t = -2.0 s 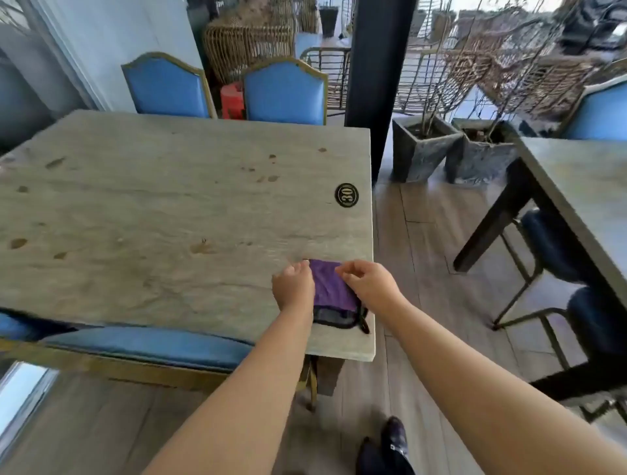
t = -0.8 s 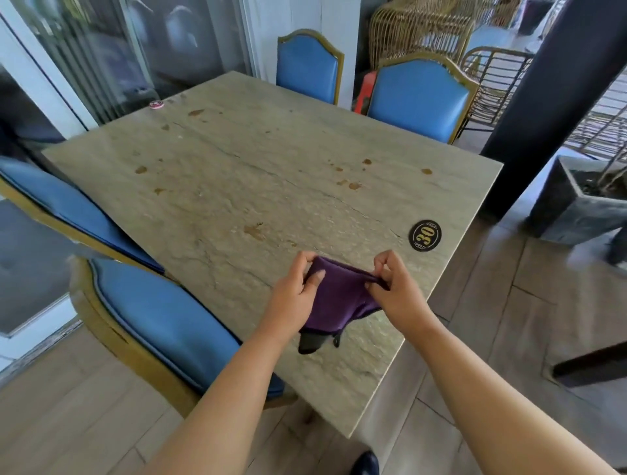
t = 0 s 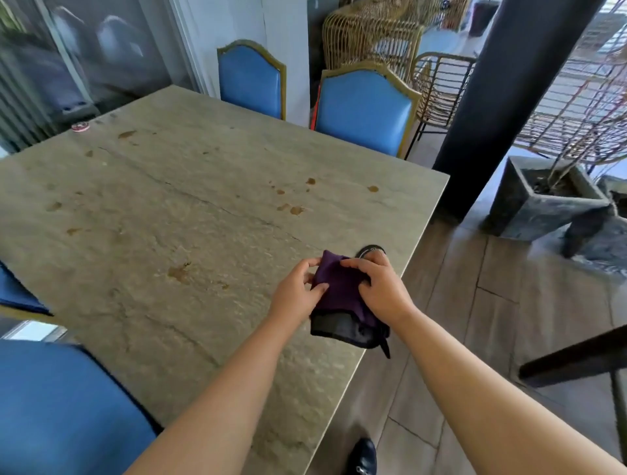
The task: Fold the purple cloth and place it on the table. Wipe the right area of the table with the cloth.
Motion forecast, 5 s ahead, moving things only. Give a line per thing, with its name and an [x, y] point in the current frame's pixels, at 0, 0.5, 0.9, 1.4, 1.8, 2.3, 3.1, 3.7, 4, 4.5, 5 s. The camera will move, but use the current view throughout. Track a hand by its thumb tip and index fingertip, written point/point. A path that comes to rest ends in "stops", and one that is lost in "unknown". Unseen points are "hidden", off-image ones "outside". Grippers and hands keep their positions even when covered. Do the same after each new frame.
purple cloth with black trim: [345, 299] [357, 237] [370, 230] [402, 199] [389, 219] [410, 206] [377, 161] [334, 176] [352, 175] [379, 201] [416, 193]
left hand: [327, 284]/[325, 261] [336, 228]/[344, 212] [345, 229]/[349, 211] [341, 226]/[337, 210] [343, 224]/[337, 206] [359, 203]/[350, 190] [366, 195]/[349, 186] [329, 216]/[302, 218] [325, 222]/[302, 219] [327, 216]/[307, 217] [367, 193]/[350, 190]
right hand: [366, 281]/[342, 261] [372, 223]/[351, 208] [377, 214]/[362, 204] [378, 199]/[383, 185] [377, 235]/[364, 217] [393, 218]/[384, 200] [360, 165]/[355, 154] [318, 187]/[306, 174] [352, 192]/[332, 184] [388, 222]/[365, 214] [414, 211]/[394, 200]

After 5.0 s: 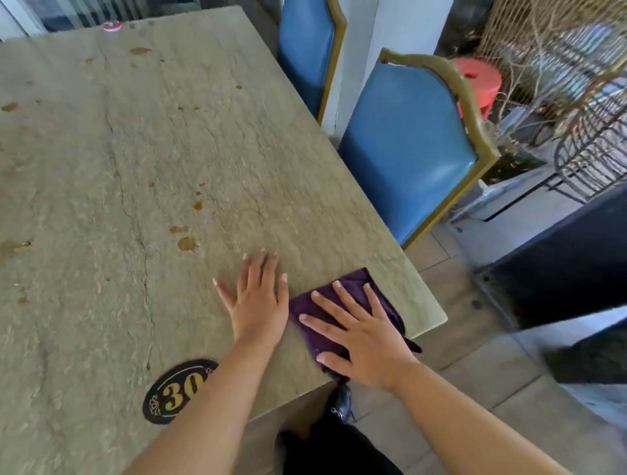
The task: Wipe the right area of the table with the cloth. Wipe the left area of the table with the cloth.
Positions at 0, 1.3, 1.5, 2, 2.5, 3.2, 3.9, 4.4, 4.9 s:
purple cloth with black trim: [348, 321] [274, 191] [275, 162] [317, 181] [346, 250] [311, 197] [320, 190] [224, 157] [256, 159]
left hand: [280, 275]/[273, 255] [265, 249]/[233, 243] [264, 245]/[230, 234] [264, 244]/[231, 230] [294, 244]/[276, 227] [336, 187]/[305, 175] [344, 177]/[313, 168] [237, 134]/[209, 142] [263, 141]/[234, 145]
right hand: [319, 350]/[308, 311] [270, 216]/[247, 208] [248, 172]/[242, 152] [296, 194]/[286, 173] [351, 221]/[331, 217] [326, 176]/[297, 152] [306, 143]/[292, 150] [267, 133]/[238, 120] [262, 126]/[239, 115]

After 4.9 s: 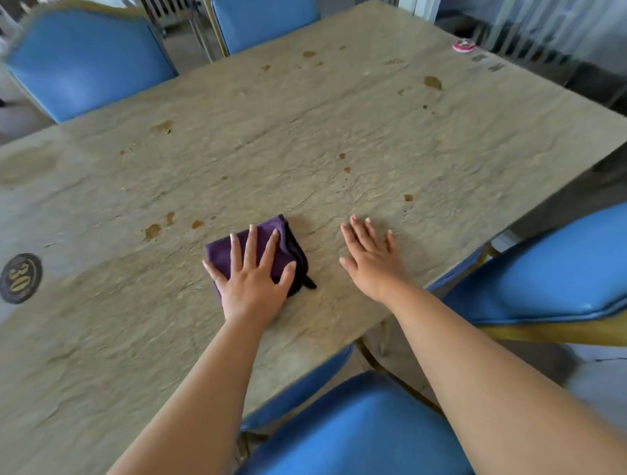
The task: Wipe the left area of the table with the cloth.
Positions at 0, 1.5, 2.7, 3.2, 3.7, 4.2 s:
purple cloth with black trim: [258, 262] [372, 207] [431, 195] [450, 150] [417, 167] [465, 201]
left hand: [292, 263]/[276, 231] [403, 212]/[391, 181] [334, 220]/[310, 210] [385, 186]/[356, 172] [375, 188]/[348, 173] [388, 181]/[356, 175]
right hand: [343, 252]/[347, 219] [402, 174]/[389, 160] [393, 209]/[403, 178] [422, 172]/[419, 143] [422, 197]/[391, 173] [480, 238]/[438, 211]

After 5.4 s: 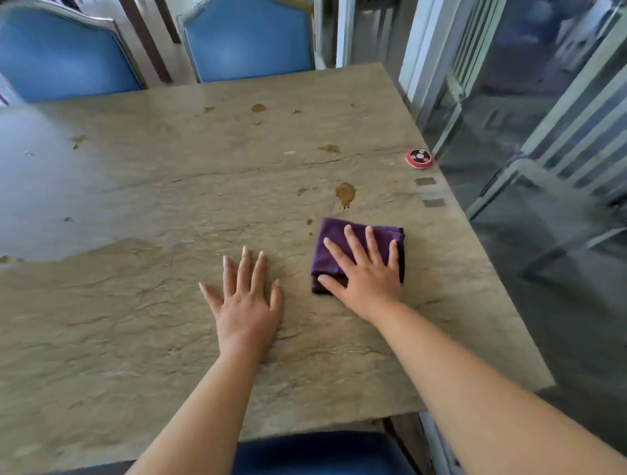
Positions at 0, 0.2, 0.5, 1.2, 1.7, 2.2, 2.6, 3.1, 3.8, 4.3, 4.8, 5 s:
purple cloth with black trim: [359, 259] [339, 218] [336, 252] [415, 211] [465, 264] [481, 354] [460, 359] [305, 281] [255, 250] [175, 315] [147, 243] [110, 282]
left hand: [275, 281]/[259, 253] [275, 277]/[259, 251] [267, 274]/[248, 250] [328, 264]/[305, 232] [379, 310]/[371, 270] [380, 309]/[371, 270] [377, 315]/[370, 280] [231, 284]/[212, 255] [202, 285]/[189, 256] [122, 290]/[123, 262] [56, 309]/[42, 272] [40, 306]/[33, 269]
right hand: [321, 274]/[330, 235] [299, 230]/[313, 201] [320, 283]/[307, 245] [382, 220]/[391, 193] [425, 269]/[439, 239] [439, 364]/[452, 318] [404, 360]/[430, 318] [265, 305]/[267, 263] [236, 279]/[223, 246] [135, 341]/[143, 295] [103, 255]/[124, 224] [75, 308]/[87, 269]

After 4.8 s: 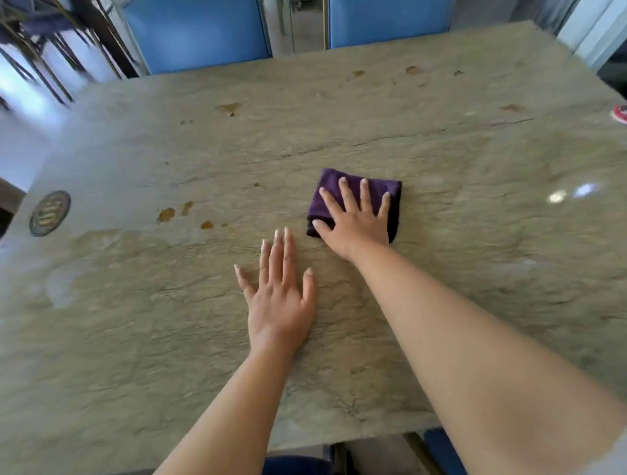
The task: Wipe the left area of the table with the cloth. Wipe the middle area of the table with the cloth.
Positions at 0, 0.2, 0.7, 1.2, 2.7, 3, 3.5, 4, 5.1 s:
purple cloth with black trim: [356, 207] [349, 244] [355, 295] [331, 278] [68, 300] [101, 209] [79, 254] [131, 216] [280, 160]
left hand: [305, 271]/[283, 233] [299, 267]/[279, 228] [292, 268]/[298, 233] [339, 311]/[359, 271] [82, 311]/[93, 264] [111, 217]/[124, 184] [77, 276]/[109, 248] [131, 234]/[162, 213] [283, 171]/[308, 151]
right hand: [314, 219]/[325, 188] [320, 271]/[314, 231] [320, 300]/[328, 261] [360, 328]/[390, 313] [118, 319]/[141, 288] [124, 283]/[154, 259] [149, 269]/[171, 244] [191, 228]/[221, 214] [238, 223]/[271, 223]

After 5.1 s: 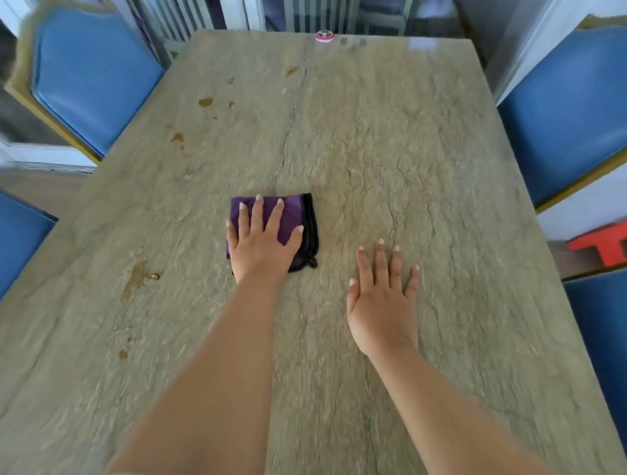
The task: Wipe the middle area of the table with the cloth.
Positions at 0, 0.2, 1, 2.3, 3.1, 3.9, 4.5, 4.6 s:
purple cloth with black trim: [272, 231] [265, 287] [240, 465] [102, 382] [183, 452] outside outside outside
left hand: [299, 226]/[279, 199] [294, 280]/[271, 247] outside/[267, 418] [12, 426]/[27, 379] [20, 424]/[26, 371] [25, 430]/[43, 370] outside/[31, 385] outside/[34, 365]
right hand: [360, 278]/[370, 244] [358, 278]/[368, 246] [300, 410]/[283, 374] [73, 413]/[86, 358] [149, 470]/[183, 421] outside outside outside

